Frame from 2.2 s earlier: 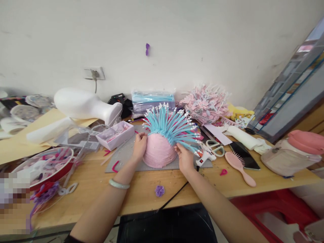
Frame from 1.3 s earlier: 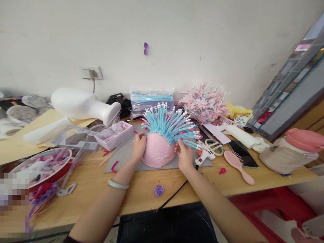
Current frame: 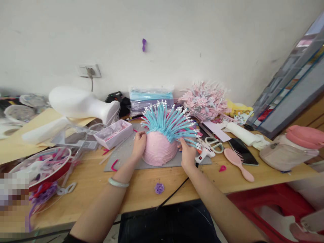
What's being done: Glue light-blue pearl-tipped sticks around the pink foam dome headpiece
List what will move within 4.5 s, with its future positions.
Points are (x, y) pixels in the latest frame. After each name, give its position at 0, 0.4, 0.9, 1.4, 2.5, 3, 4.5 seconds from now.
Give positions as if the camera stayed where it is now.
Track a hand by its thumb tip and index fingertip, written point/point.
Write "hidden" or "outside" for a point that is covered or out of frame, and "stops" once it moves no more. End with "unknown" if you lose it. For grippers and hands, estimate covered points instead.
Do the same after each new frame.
left hand: (144, 134)/(145, 132) (144, 134)/(145, 133) (145, 134)/(146, 133) (144, 135)/(146, 133) (145, 135)/(147, 133) (145, 135)/(147, 133) (148, 138)/(153, 141)
right hand: (181, 138)/(182, 140) (180, 137)/(181, 140) (182, 137)/(183, 138) (183, 140)/(181, 147) (178, 136)/(179, 140) (177, 135)/(179, 137) (185, 132)/(184, 136)

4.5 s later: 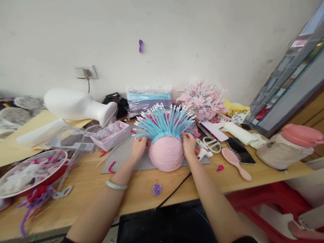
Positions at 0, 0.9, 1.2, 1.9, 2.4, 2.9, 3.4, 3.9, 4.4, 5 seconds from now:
left hand: (146, 139)/(151, 142) (140, 138)/(145, 143) (145, 140)/(149, 146) (149, 139)/(151, 145) (150, 140)/(151, 146) (148, 138)/(151, 145) (149, 138)/(151, 145) (150, 138)/(151, 145) (156, 141)/(158, 135) (166, 149)/(167, 135)
right hand: (183, 132)/(181, 136) (182, 142)/(183, 151) (177, 152)/(181, 151) (161, 106)/(164, 105) (170, 106)/(170, 106) (154, 108)/(157, 105) (161, 106)/(163, 105) (160, 106)/(160, 106) (167, 132)/(162, 127) (171, 146)/(165, 136)

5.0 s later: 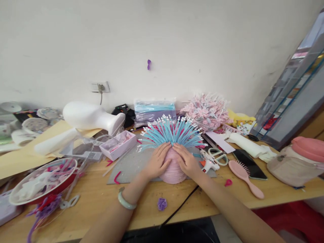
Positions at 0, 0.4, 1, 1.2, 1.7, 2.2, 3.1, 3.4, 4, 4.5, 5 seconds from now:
left hand: (171, 159)/(172, 145) (170, 152)/(175, 144) (168, 150)/(175, 142) (168, 150)/(174, 142) (169, 151)/(176, 144) (170, 151)/(175, 148) (169, 153)/(175, 146) (168, 153)/(173, 147) (177, 146)/(180, 140) (175, 145)/(176, 137) (173, 146)/(175, 137)
right hand: (176, 156)/(170, 146) (177, 156)/(170, 148) (177, 154)/(169, 149) (177, 154)/(170, 148) (177, 154)/(170, 148) (177, 154)/(170, 148) (177, 157)/(172, 146) (178, 158)/(173, 146) (177, 158)/(173, 147) (179, 142)/(173, 137) (175, 134)/(174, 131)

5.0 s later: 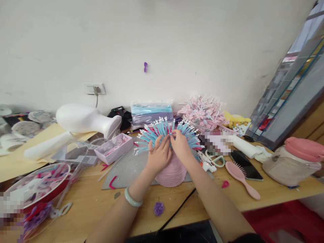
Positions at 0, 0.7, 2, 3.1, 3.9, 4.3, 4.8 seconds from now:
right hand: (172, 137)/(171, 133) (172, 138)/(171, 139) (171, 136)/(173, 137) (171, 137)/(171, 137) (171, 136)/(171, 139) (175, 135)/(172, 132) (186, 126)/(181, 123)

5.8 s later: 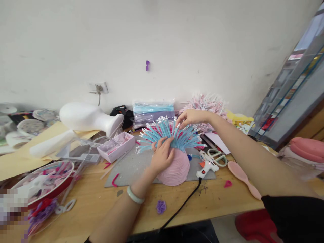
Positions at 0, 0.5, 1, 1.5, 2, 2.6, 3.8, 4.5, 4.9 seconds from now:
left hand: (172, 149)/(175, 140) (174, 140)/(178, 135) (172, 139)/(178, 134) (174, 141)/(178, 137) (175, 143)/(180, 140) (173, 141)/(173, 133) (168, 144)/(172, 138) (172, 150)/(176, 146) (172, 151)/(176, 145)
right hand: (180, 128)/(176, 128) (174, 128)/(169, 120) (180, 127)/(173, 116) (180, 116)/(177, 113) (176, 114)/(182, 124) (175, 121)/(174, 120) (171, 137)/(172, 137) (177, 141)/(173, 143) (174, 138)/(177, 141)

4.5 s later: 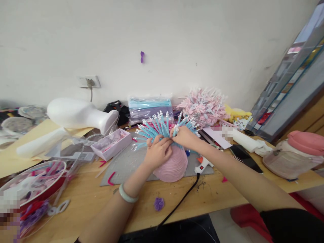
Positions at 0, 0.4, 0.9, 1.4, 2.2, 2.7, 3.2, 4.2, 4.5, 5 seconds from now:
right hand: (175, 137)/(170, 140) (171, 134)/(175, 137) (169, 127)/(177, 133) (168, 132)/(170, 135) (183, 118)/(183, 115) (177, 118)/(176, 115) (176, 119)/(176, 117) (163, 109)/(165, 113) (163, 112)/(169, 118) (167, 123)/(167, 124)

